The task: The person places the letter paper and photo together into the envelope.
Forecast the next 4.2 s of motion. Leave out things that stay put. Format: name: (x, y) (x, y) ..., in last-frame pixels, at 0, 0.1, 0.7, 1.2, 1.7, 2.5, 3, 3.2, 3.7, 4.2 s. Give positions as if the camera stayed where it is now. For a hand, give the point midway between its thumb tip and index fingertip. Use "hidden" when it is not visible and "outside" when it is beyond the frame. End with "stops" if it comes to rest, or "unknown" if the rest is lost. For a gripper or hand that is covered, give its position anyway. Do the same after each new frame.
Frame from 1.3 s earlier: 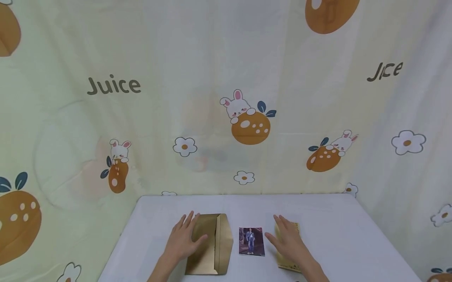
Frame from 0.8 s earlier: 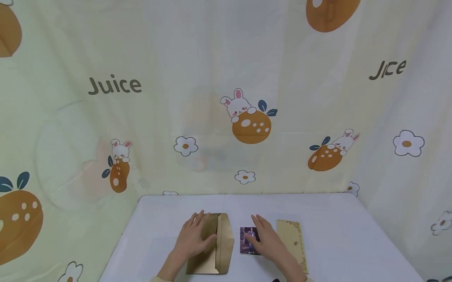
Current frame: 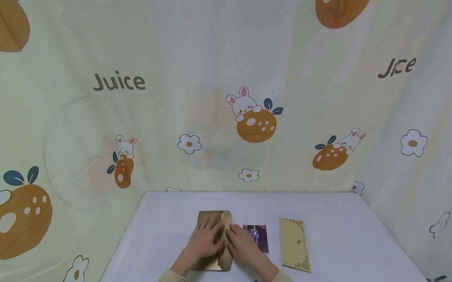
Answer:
portrait photo: (256, 239) (256, 239) (256, 239) (256, 239) (256, 239) (254, 237) (255, 239) (255, 238) (253, 234) (243, 236)
left hand: (231, 227) (231, 229) (228, 233) (224, 238) stops
right hand: (235, 233) (235, 235) (235, 236) (235, 235) (239, 231) (267, 226) (266, 226) (269, 227) (271, 219) (259, 220)

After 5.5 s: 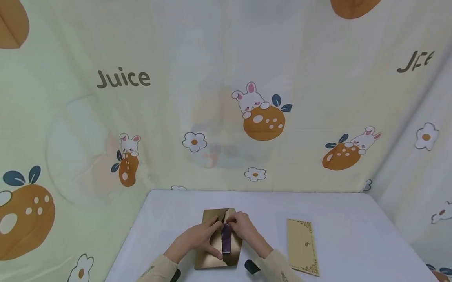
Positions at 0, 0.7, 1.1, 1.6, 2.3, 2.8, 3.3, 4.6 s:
folded beige letter paper: (302, 246) (302, 246) (302, 246) (302, 246) (302, 247) (302, 246) (303, 245) (267, 236)
right hand: (235, 220) (233, 220) (244, 219) (270, 221) (307, 231) (315, 233) (321, 232) (283, 223)

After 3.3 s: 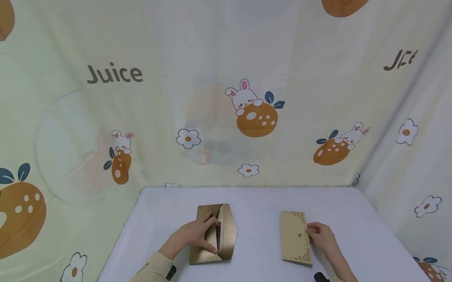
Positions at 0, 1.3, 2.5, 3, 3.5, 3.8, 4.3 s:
folded beige letter paper: (295, 237) (261, 230) (233, 231) (229, 232) (223, 233) (221, 235) (219, 237)
right hand: (312, 225) (276, 217) (249, 217) (246, 218) (235, 218) (229, 219) (225, 222)

